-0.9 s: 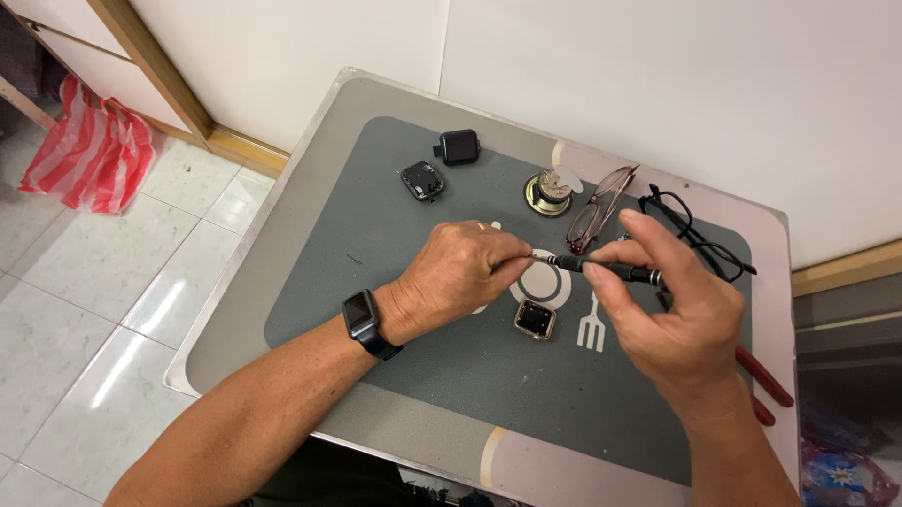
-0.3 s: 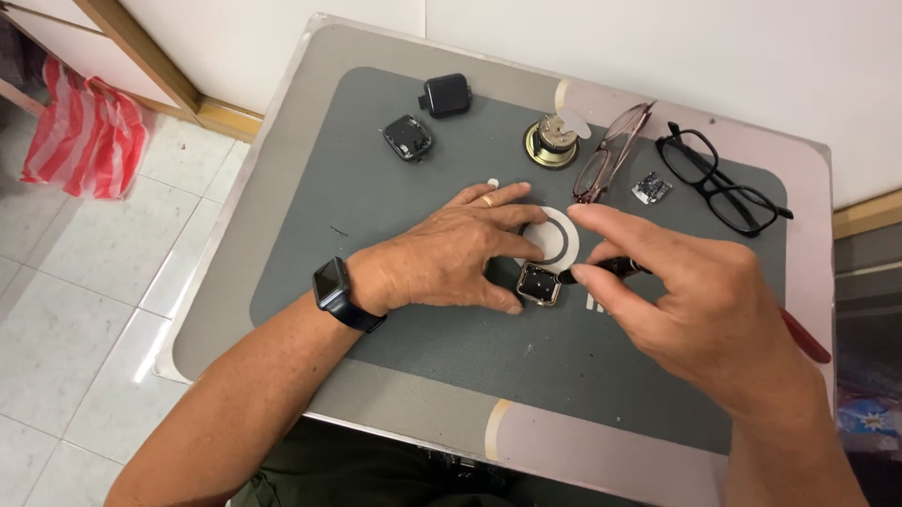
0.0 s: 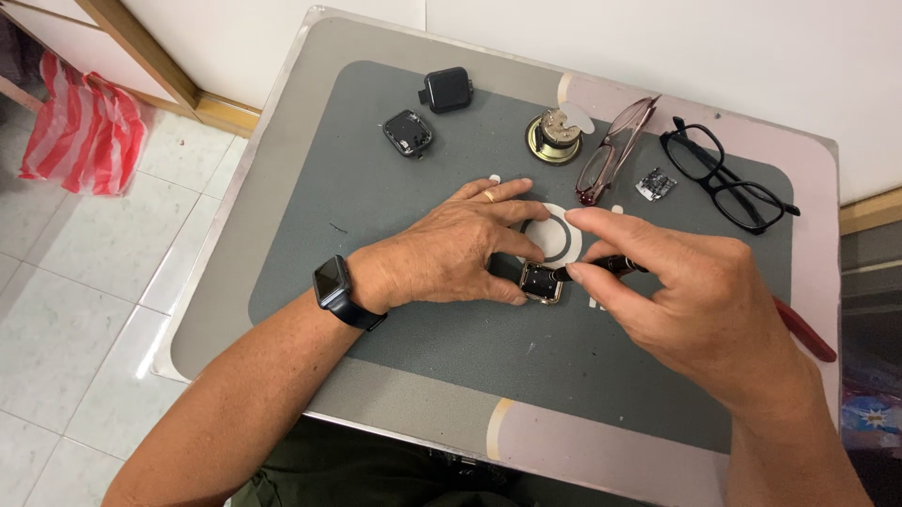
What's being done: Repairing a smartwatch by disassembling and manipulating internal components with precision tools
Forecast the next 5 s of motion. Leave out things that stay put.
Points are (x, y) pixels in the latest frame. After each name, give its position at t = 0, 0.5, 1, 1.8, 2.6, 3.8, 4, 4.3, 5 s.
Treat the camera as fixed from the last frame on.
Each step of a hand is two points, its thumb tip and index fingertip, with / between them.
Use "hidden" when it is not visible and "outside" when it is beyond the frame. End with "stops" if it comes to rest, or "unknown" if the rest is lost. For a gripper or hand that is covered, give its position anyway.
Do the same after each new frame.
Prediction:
black precision screwdriver: (609, 265) (606, 265) (605, 266) (620, 252) (628, 252) (655, 251) stops
left hand: (519, 305)/(538, 265) (520, 303)/(538, 268) (521, 303)/(536, 269) (539, 281)/(526, 275) (541, 261)/(549, 263) (542, 260)/(563, 246) (540, 258)/(561, 244) stops
right hand: (582, 269)/(580, 216) (574, 265)/(574, 224) (573, 267)/(570, 228) (598, 245)/(605, 205) (602, 248)/(611, 203) (642, 232)/(669, 186) (639, 230)/(669, 185) (639, 228)/(670, 185) (627, 236)/(650, 189)

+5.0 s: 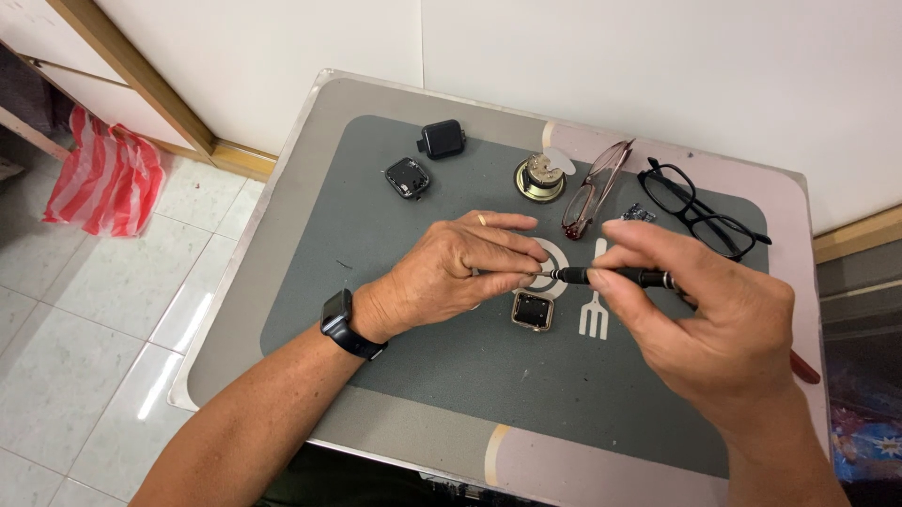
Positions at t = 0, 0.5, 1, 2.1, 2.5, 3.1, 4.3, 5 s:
black precision screwdriver: (620, 276) (613, 276) (582, 296) (578, 293) (575, 294) (561, 294) (562, 294) (553, 299)
left hand: (529, 282)/(543, 269) (521, 314)/(538, 251) (514, 326)/(528, 292) (517, 328)/(529, 295) (515, 328)/(532, 295) (513, 329)/(531, 294) (515, 329)/(529, 296) (515, 329)/(544, 290)
right hand: (601, 266)/(616, 224) (598, 265)/(613, 213) (555, 298)/(549, 246) (552, 293)/(548, 243) (535, 286)/(542, 246) (559, 282)/(523, 251) (537, 285)/(528, 244) (557, 301)/(512, 256)

